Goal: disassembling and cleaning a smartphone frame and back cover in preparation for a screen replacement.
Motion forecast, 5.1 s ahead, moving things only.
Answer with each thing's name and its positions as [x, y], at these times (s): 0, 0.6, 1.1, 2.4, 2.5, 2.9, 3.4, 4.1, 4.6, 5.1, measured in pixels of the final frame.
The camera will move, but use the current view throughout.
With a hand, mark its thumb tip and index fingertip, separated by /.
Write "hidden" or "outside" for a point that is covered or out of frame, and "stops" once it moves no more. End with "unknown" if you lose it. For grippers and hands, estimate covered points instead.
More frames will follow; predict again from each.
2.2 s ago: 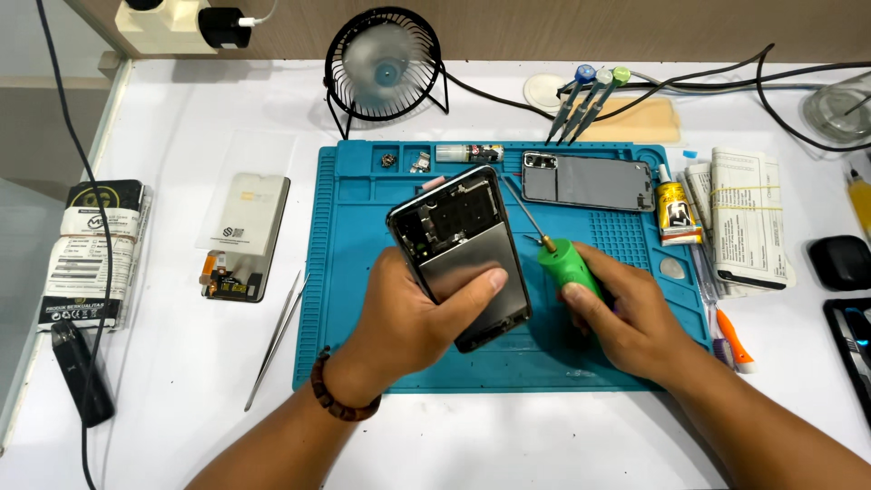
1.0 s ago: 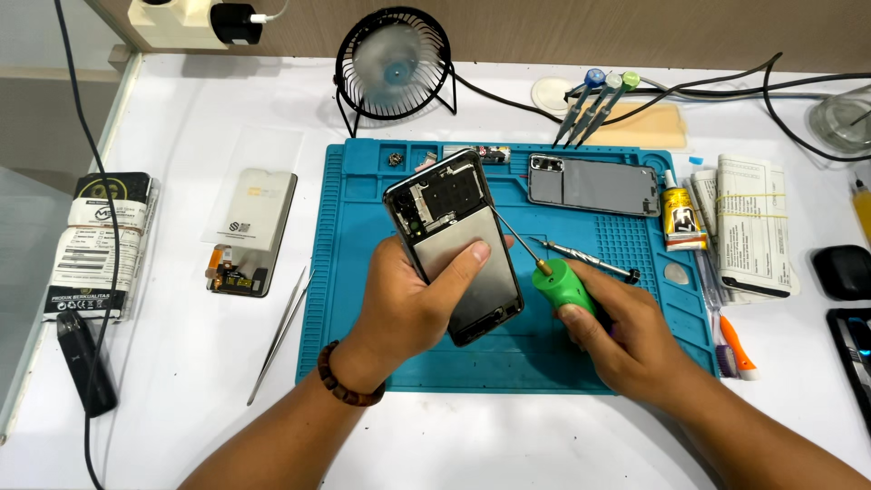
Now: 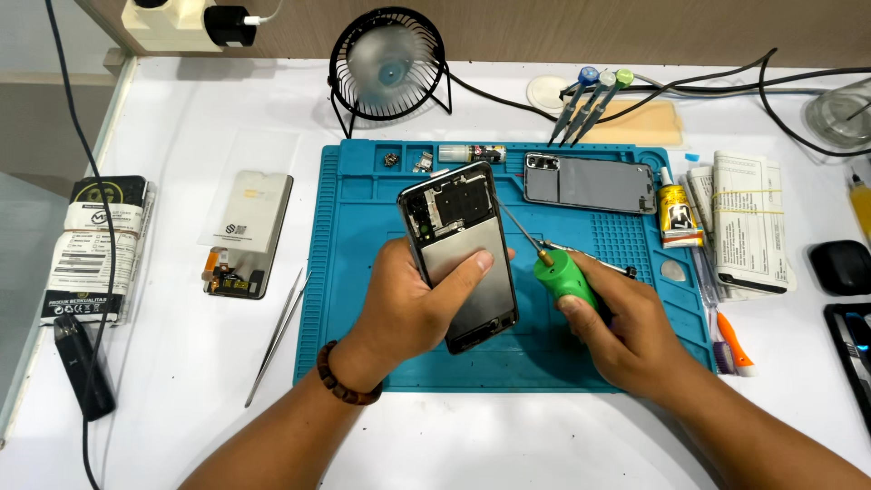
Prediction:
opened smartphone frame: [459, 257] [455, 263] [425, 261] [420, 280] [420, 279] [422, 282] [424, 284] [425, 284] [421, 283] [423, 291]
left hand: [488, 256]/[496, 258] [480, 261]/[485, 254] [441, 269]/[452, 188] [440, 297]/[471, 203] [440, 296]/[471, 202] [444, 299]/[475, 204] [446, 303]/[479, 209] [447, 302]/[479, 209] [441, 304]/[477, 209] [447, 304]/[480, 222]
right hand: [574, 296]/[556, 248] [583, 288]/[565, 243] [572, 296]/[558, 251] [565, 307]/[557, 253] [565, 307]/[556, 252] [563, 306]/[555, 253] [561, 306]/[553, 253] [560, 305]/[551, 254] [562, 301]/[551, 254] [563, 310]/[542, 263]

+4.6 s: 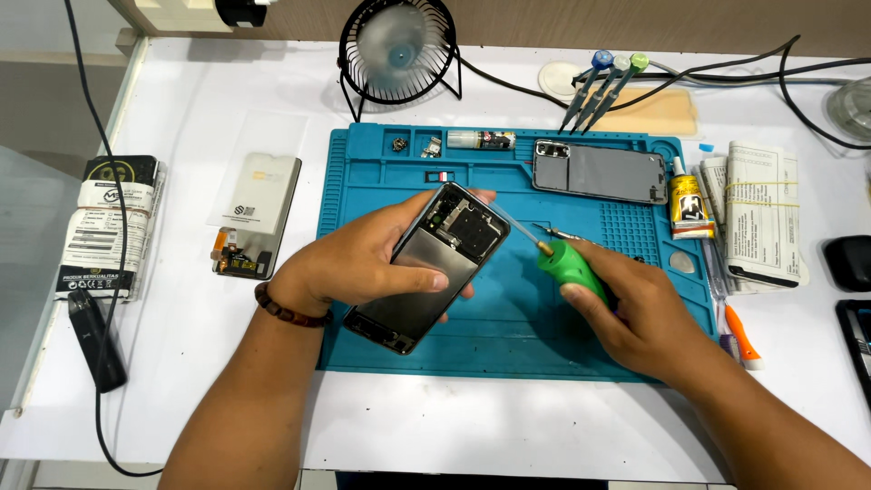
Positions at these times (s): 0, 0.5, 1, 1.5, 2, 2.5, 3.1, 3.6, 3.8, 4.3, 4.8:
opened smartphone frame: [427, 267] [429, 274] [429, 275] [431, 279] [434, 276] [429, 267] [422, 262] [437, 242] [457, 237] [480, 240] [485, 229]
green rotary glue remover tool: [574, 272] [573, 279] [571, 278] [570, 276] [571, 274] [571, 275] [575, 274] [618, 240] [645, 235] [632, 242] [622, 248]
left hand: [447, 288]/[486, 194] [453, 288]/[489, 208] [452, 290]/[473, 242] [454, 298]/[474, 252] [455, 295]/[478, 245] [450, 284]/[466, 236] [441, 278]/[461, 226] [458, 257]/[468, 201] [470, 212]/[464, 181] [479, 224]/[467, 200] [468, 229]/[433, 180]
right hand: [568, 290]/[559, 242] [569, 299]/[549, 251] [569, 295]/[558, 246] [564, 295]/[556, 245] [565, 294]/[557, 241] [564, 296]/[555, 245] [567, 292]/[554, 240] [604, 251]/[591, 214] [645, 233]/[622, 204] [631, 240]/[612, 213] [625, 249]/[605, 218]

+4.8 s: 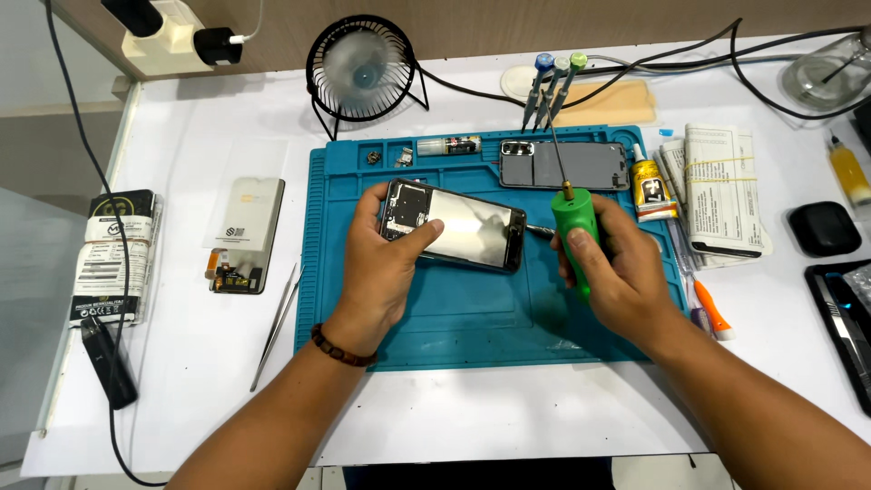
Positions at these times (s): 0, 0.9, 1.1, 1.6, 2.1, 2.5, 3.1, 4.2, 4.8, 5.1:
opened smartphone frame: [452, 226] [429, 283] [430, 284] stops
green rotary glue remover tool: [577, 231] [557, 247] [557, 249] [551, 260] [531, 299] [512, 313] [520, 323] [844, 131] [817, 144] [817, 144]
left hand: [437, 227]/[402, 185] [390, 284]/[361, 262] [391, 285]/[360, 264] [394, 281]/[362, 258] [461, 212]/[458, 214] [422, 220]/[415, 227] [70, 287]/[97, 270] [287, 309]/[273, 266] [361, 324]/[352, 260] [386, 322]/[393, 253]
right hand: [579, 232]/[560, 206] [561, 251]/[540, 220] [560, 252]/[540, 219] [557, 259]/[531, 227] [532, 303]/[497, 278] [515, 329]/[482, 296] [531, 336]/[507, 290] [814, 127]/outside [659, 210]/[684, 179] [637, 208]/[664, 177]

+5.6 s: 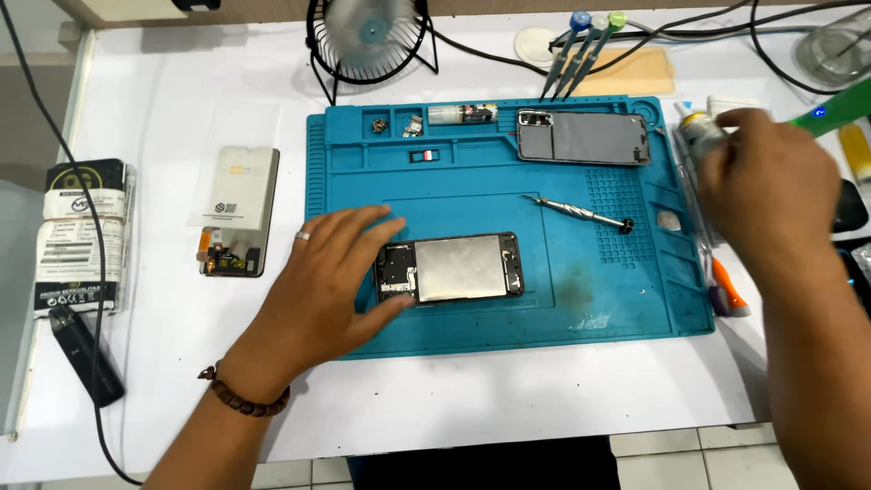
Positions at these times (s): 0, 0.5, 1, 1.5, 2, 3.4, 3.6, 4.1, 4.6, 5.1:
yellow glue tube: [704, 140] [515, 215] [475, 228] [447, 215] [396, 207] [368, 221] [368, 220] [377, 215] [392, 212] [413, 211]
white glue tube cap: [682, 109] [451, 192] [401, 230] [369, 221] [305, 177] [337, 190] stops
left hand: [409, 300]/[406, 225] [455, 236]/[454, 227] [414, 238]/[423, 235] [400, 221]/[403, 229] [331, 162]/[322, 182] [356, 185]/[341, 193] stops
right hand: [722, 148]/[723, 125] [537, 214]/[534, 185] [487, 253]/[498, 206] [465, 237]/[483, 199] [421, 211]/[424, 189] [389, 228]/[395, 210] [390, 226]/[396, 207] [398, 220]/[407, 200] [413, 217]/[423, 202] [432, 214]/[442, 201]

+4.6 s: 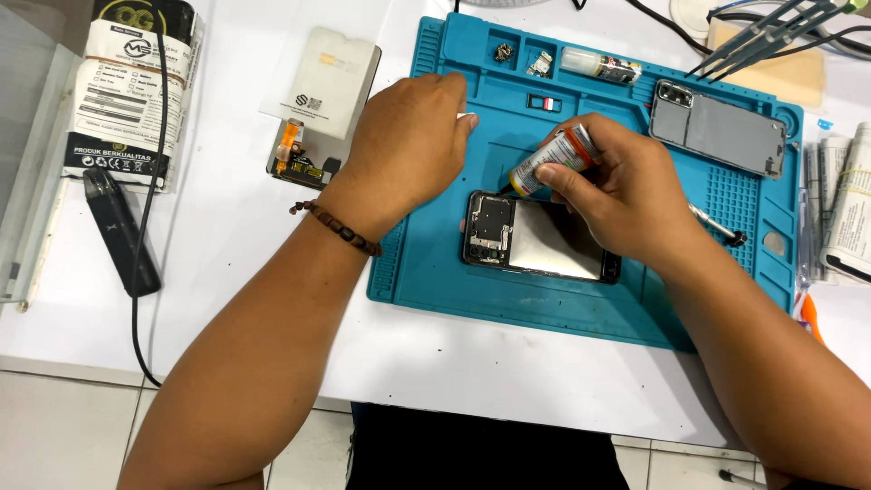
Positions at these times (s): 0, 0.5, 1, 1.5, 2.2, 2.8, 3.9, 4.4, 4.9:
yellow glue tube: [553, 159] [574, 164] [594, 168] [615, 174] [641, 179] [662, 183] [691, 196] [695, 213] [694, 227]
right hand: [542, 171]/[554, 156] [563, 173]/[573, 160] [584, 179]/[592, 166] [607, 183]/[616, 174] [631, 186]/[637, 175] [653, 192]/[661, 184] [682, 204]/[688, 191] [684, 218]/[688, 206] [683, 234]/[690, 217]

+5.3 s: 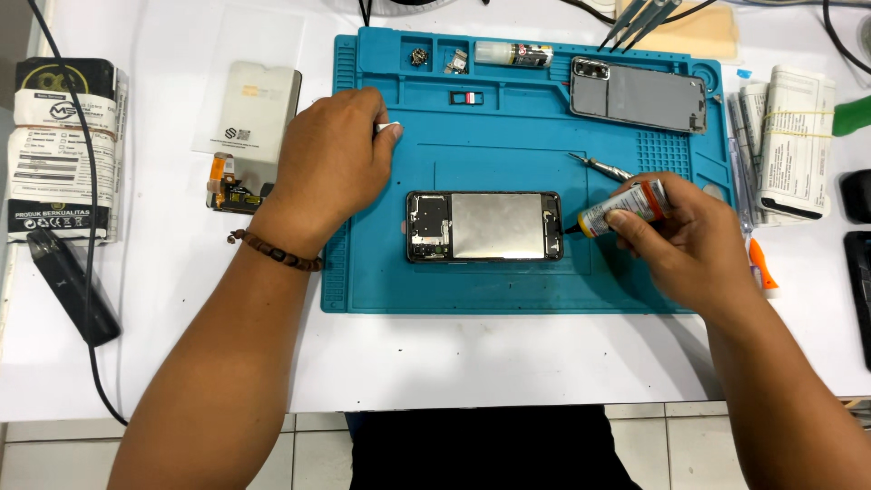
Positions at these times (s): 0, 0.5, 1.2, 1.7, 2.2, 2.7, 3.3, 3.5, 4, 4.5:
yellow glue tube: [622, 208] [622, 223] [614, 230] [603, 229] [593, 229] [571, 226] [545, 223] [537, 223] [520, 223] [501, 222]
right hand: [613, 215]/[618, 202] [614, 233]/[616, 215] [605, 241]/[605, 221] [595, 238]/[596, 217] [585, 238]/[584, 218] [564, 236]/[563, 218] [539, 233]/[536, 214] [532, 232]/[532, 214] [515, 231]/[513, 215] [494, 231]/[494, 215]

